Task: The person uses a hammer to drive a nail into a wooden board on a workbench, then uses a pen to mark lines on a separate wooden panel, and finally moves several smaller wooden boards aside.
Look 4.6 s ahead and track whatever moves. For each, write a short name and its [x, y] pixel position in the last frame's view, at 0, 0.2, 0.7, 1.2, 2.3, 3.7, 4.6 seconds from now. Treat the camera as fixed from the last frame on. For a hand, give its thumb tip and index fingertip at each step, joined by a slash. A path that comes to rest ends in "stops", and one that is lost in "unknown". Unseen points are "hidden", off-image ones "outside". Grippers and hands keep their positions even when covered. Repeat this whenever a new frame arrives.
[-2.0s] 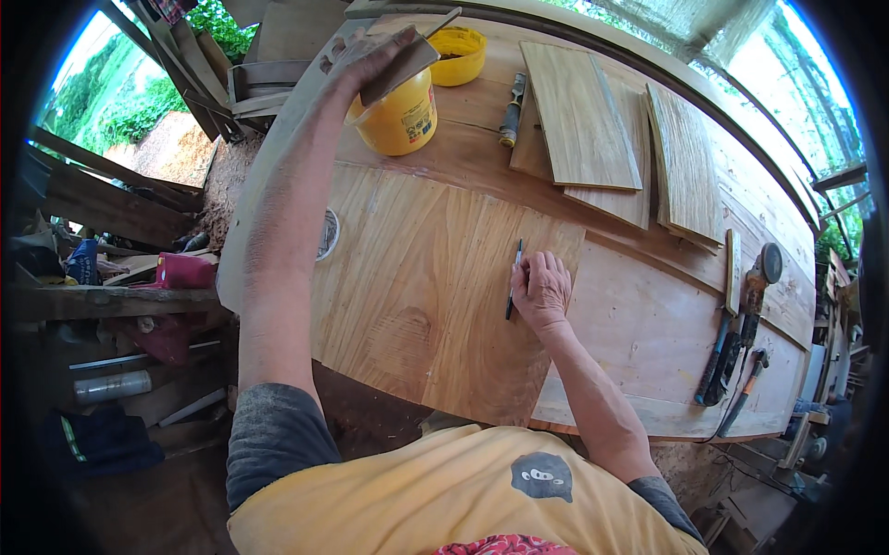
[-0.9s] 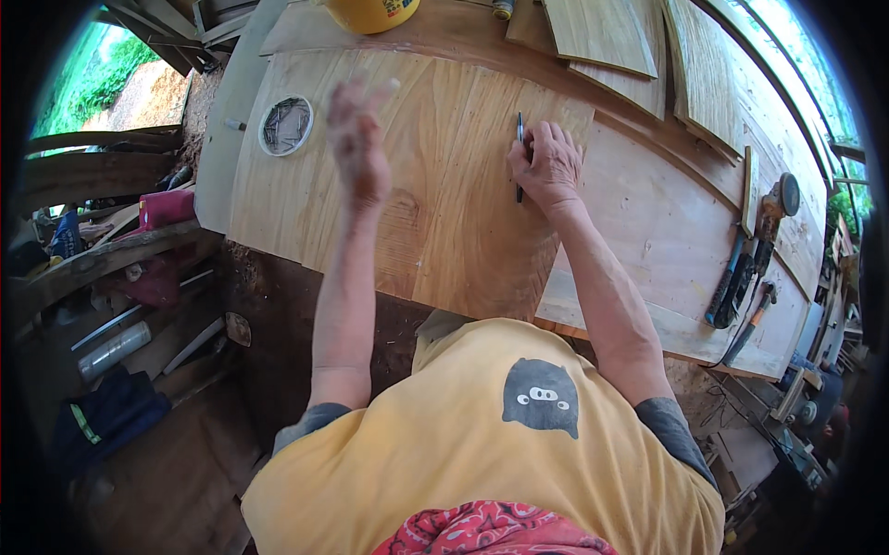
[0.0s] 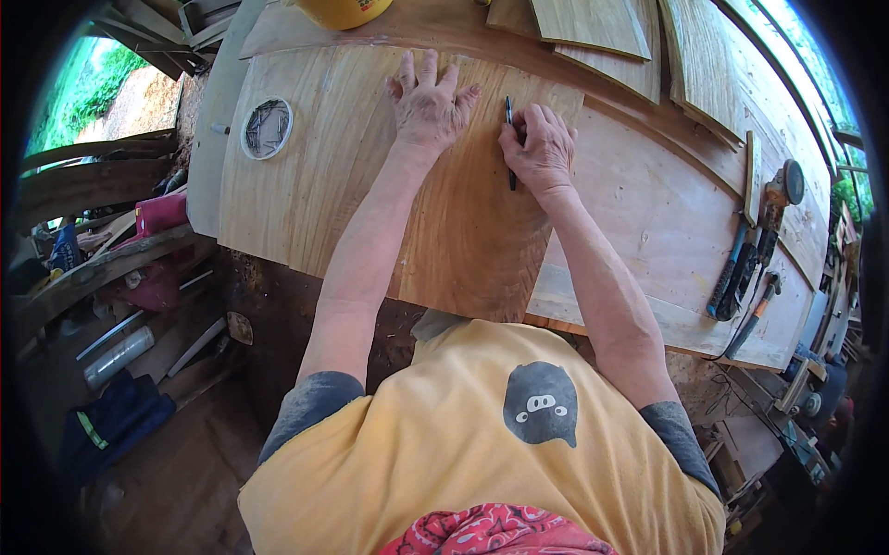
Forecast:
left hand: [476, 87]/[452, 65] [479, 101]/[457, 75] [477, 81]/[459, 60] [460, 95]/[446, 73] [467, 115]/[448, 74] [477, 89]/[456, 57] [458, 173]/[437, 138]

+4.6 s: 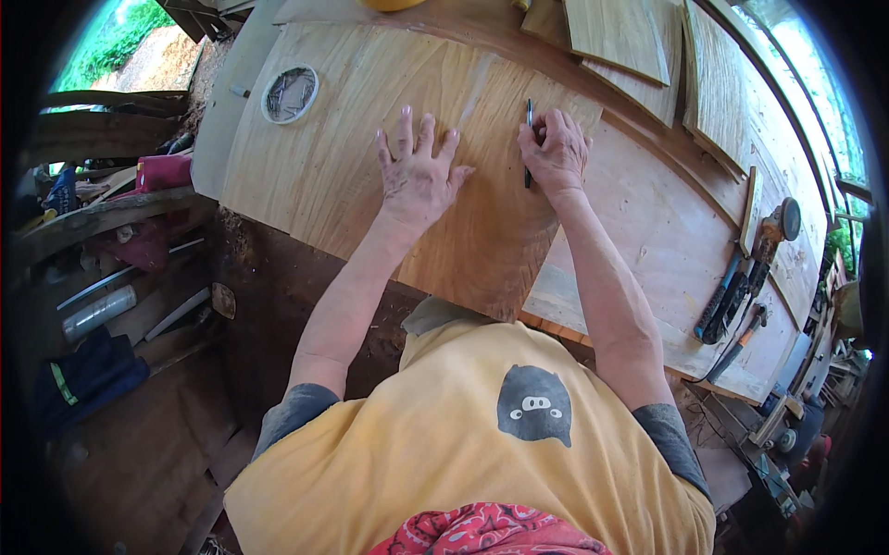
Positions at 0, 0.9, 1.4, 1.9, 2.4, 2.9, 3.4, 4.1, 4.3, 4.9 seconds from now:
left hand: [470, 165]/[454, 129] outside outside outside outside outside outside [474, 142]/[456, 122] [477, 127]/[459, 107] [468, 155]/[455, 128]

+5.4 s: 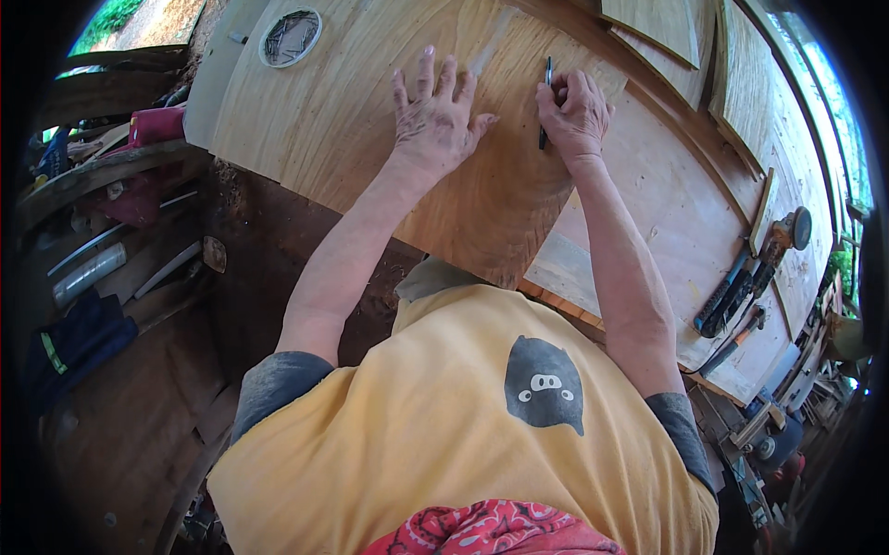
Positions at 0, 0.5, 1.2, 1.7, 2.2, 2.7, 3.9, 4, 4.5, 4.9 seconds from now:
left hand: [488, 110]/[471, 67] [491, 83]/[477, 41] [510, 81]/[489, 37] [481, 123]/[456, 84] [491, 107]/[475, 71] [526, 34]/[510, 0] unknown

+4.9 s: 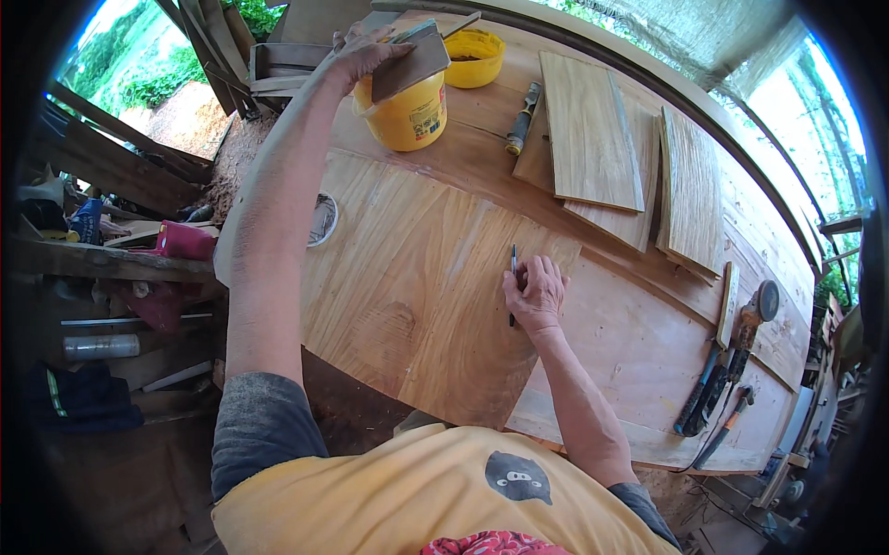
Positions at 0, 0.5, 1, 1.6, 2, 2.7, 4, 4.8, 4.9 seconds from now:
small thin square board (bucket cover): [413, 62] [409, 65] [398, 73] [383, 71] [374, 99] hidden hidden hidden hidden
left hand: [410, 43]/[387, 22] [418, 36]/[418, 28] [433, 40]/[431, 35] [418, 35]/[420, 23] [381, 11]/[394, 6] [450, 315]/[437, 288] [452, 327]/[437, 299] [446, 324]/[434, 295] [446, 334]/[435, 305]

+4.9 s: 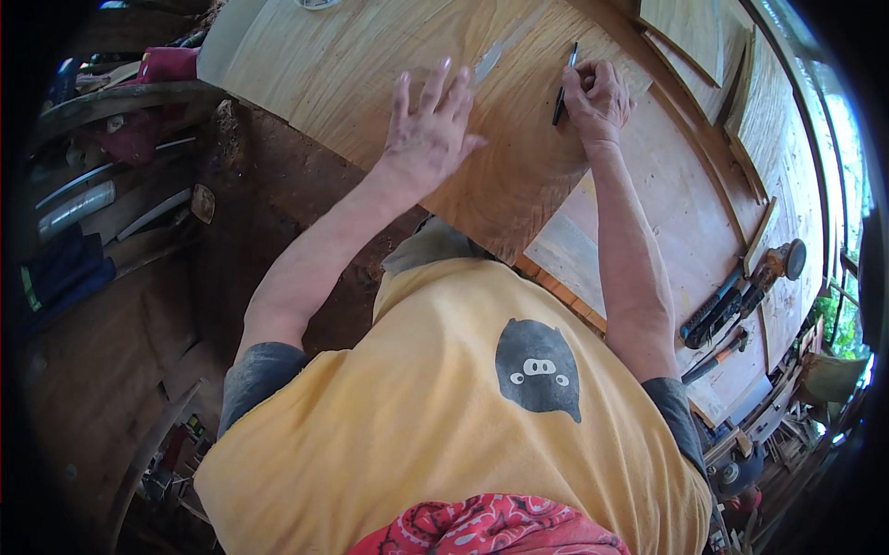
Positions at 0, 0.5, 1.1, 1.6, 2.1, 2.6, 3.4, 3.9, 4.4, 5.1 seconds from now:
left hand: [473, 124]/[466, 87] [495, 95]/[487, 51] [482, 120]/[471, 77] [470, 133]/[464, 93] [475, 109]/[461, 70] [519, 90]/[508, 49] [461, 119]/[446, 84] [485, 94]/[479, 58] [480, 109]/[477, 71] [454, 142]/[448, 101]

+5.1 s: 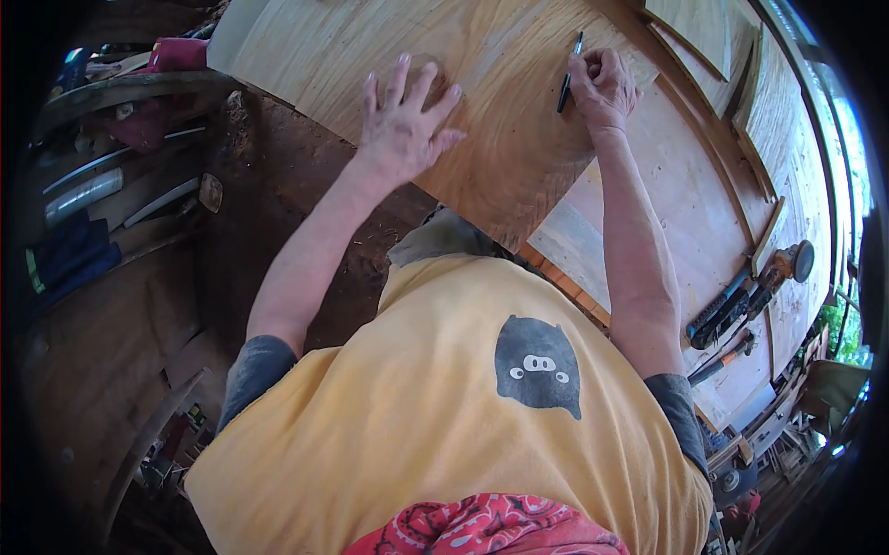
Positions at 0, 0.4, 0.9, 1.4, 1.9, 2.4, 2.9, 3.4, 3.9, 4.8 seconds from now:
left hand: [459, 128]/[455, 88] [451, 137]/[443, 104] [456, 124]/[436, 114] [467, 138]/[456, 101] [459, 142]/[444, 105] [457, 116]/[449, 82] [454, 102]/[441, 79] [451, 131]/[453, 94] [460, 117]/[457, 81] [424, 139]/[413, 103]

